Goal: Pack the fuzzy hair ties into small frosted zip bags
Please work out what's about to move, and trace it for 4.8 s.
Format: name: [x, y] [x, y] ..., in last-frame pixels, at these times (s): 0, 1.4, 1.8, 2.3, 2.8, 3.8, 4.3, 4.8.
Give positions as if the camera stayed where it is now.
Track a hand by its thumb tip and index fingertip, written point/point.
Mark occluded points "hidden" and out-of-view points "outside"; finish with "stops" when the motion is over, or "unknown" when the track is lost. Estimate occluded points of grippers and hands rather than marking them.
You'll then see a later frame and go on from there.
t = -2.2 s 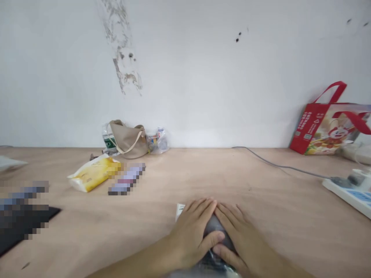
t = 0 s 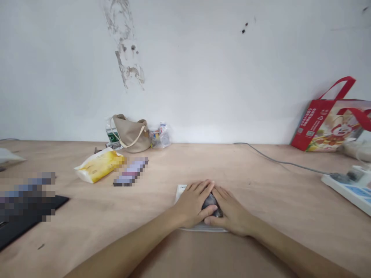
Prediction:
frosted zip bag: [206, 208] [207, 202] [202, 204] [199, 203] [203, 203] [215, 174] [208, 164] [205, 163]
left hand: [216, 209]/[216, 184] [200, 191]/[201, 195] [230, 180]/[227, 178] [197, 167]/[197, 171] [190, 191]/[183, 205] [189, 170]/[190, 182] [186, 164]/[188, 172] [191, 162]/[194, 162]
right hand: [205, 220]/[205, 186] [232, 203]/[236, 202] [234, 207]/[236, 207] [233, 206]/[232, 212] [226, 204]/[235, 217] [235, 182]/[232, 187] [233, 178]/[225, 178] [214, 178]/[208, 173]

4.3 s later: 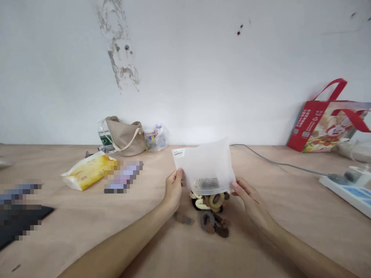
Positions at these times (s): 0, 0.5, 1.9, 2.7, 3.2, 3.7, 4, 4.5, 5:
frosted zip bag: [205, 168] [203, 166] [212, 181] [217, 177] [212, 185] [210, 186] stops
left hand: [183, 168]/[185, 176] [189, 165]/[191, 165] [192, 180]/[196, 182] [201, 190]/[195, 176] [195, 186]/[194, 185] [191, 186]/[192, 185] [191, 181]/[191, 184] [189, 179]/[187, 187] [191, 181]/[191, 185]
right hand: [232, 183]/[223, 182] [212, 182]/[205, 177] [230, 186]/[231, 191] [232, 184]/[235, 181] [223, 193]/[222, 190] [216, 208]/[210, 202] [216, 209]/[210, 204] stops

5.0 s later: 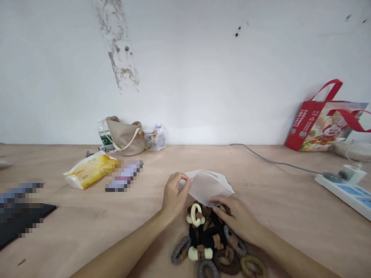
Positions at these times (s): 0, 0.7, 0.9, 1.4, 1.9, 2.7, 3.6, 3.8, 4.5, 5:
cream fuzzy hair tie: [218, 210] [218, 210] [218, 210] [218, 210] [219, 213] [222, 209] [204, 186] [202, 186] [205, 180] hidden
cream fuzzy hair tie: [196, 214] [196, 214] [196, 214] [196, 214] [196, 214] [196, 214] [191, 209] [190, 209] [197, 181] hidden
cream fuzzy hair tie: [192, 220] [192, 220] [192, 220] [192, 220] [192, 220] [192, 220] [192, 220] [192, 220] [187, 218] [196, 185]
left hand: [190, 180]/[189, 184] [192, 187]/[193, 187] [192, 186]/[193, 187] [190, 183]/[193, 181] [186, 177]/[188, 175] [185, 177]/[188, 173] stops
right hand: [215, 209]/[207, 203] [215, 208]/[207, 204] [215, 208]/[207, 203] [221, 210]/[210, 197] [222, 209]/[221, 212] [226, 204]/[226, 210] [196, 219]/[189, 223] [190, 219]/[190, 223] [193, 218]/[187, 220] [196, 256]/[194, 254]

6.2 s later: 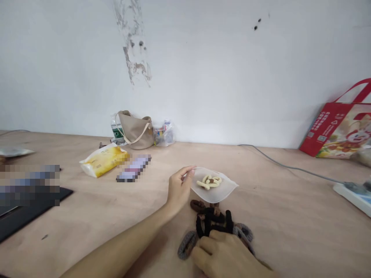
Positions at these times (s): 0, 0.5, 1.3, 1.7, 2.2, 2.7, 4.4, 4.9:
gray fuzzy hair tie: [206, 240] [202, 225] [209, 191] [209, 190] [210, 191] [211, 190] [211, 194] [211, 193]
gray fuzzy hair tie: [187, 245] [187, 245] [183, 244] [206, 176] [204, 178] [205, 177] hidden hidden
gray fuzzy hair tie: [244, 232] [244, 232] [244, 232] [244, 232] [245, 222] hidden hidden hidden
right hand: [193, 268]/[198, 264] [194, 249]/[199, 254] [186, 245]/[192, 248] [233, 196]/[222, 195] [257, 227]/[243, 228] [234, 219]/[234, 227] [230, 264]/outside [235, 238]/[231, 248]

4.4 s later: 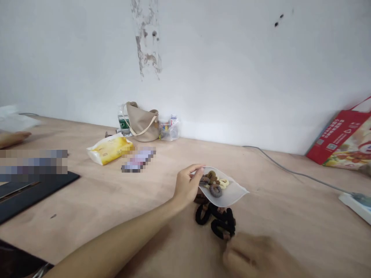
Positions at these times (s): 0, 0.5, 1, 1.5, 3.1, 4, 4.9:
frosted zip bag: [222, 187] [222, 187] [221, 187] [214, 188] [222, 171] [222, 173] [217, 168]
black fuzzy hair tie: [203, 214] [203, 214] [203, 214] [203, 214] [203, 214] hidden [210, 169]
left hand: [203, 169]/[207, 167] [204, 168]/[208, 167] [204, 168]/[207, 166] [203, 168]/[207, 165] [206, 153]/[210, 152] [206, 154]/[210, 154] [208, 155]/[213, 155]
right hand: [230, 257]/[234, 273] [235, 234]/[231, 243] [225, 232]/[220, 238] [233, 196]/[224, 197] [221, 205]/[218, 209] [193, 202]/[190, 206] [221, 188]/[211, 187]

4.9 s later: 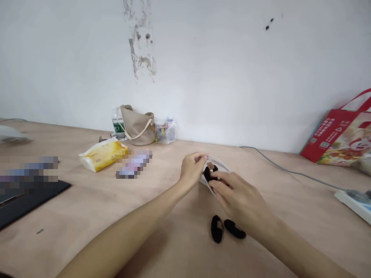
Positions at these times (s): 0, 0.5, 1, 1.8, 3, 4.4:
frosted zip bag: [216, 171] [224, 179] [222, 179] [224, 181] [230, 208] [217, 228]
black fuzzy hair tie: [217, 229] [210, 217] [212, 172] hidden hidden hidden
black fuzzy hair tie: [235, 229] hidden hidden [220, 185] hidden hidden
left hand: [207, 158]/[211, 158] [207, 158]/[211, 157] [207, 159]/[211, 158] [207, 161]/[212, 159] [204, 188]/[196, 188] [224, 230]/[219, 196]
right hand: [221, 193]/[211, 192] [218, 227]/[212, 233] unknown

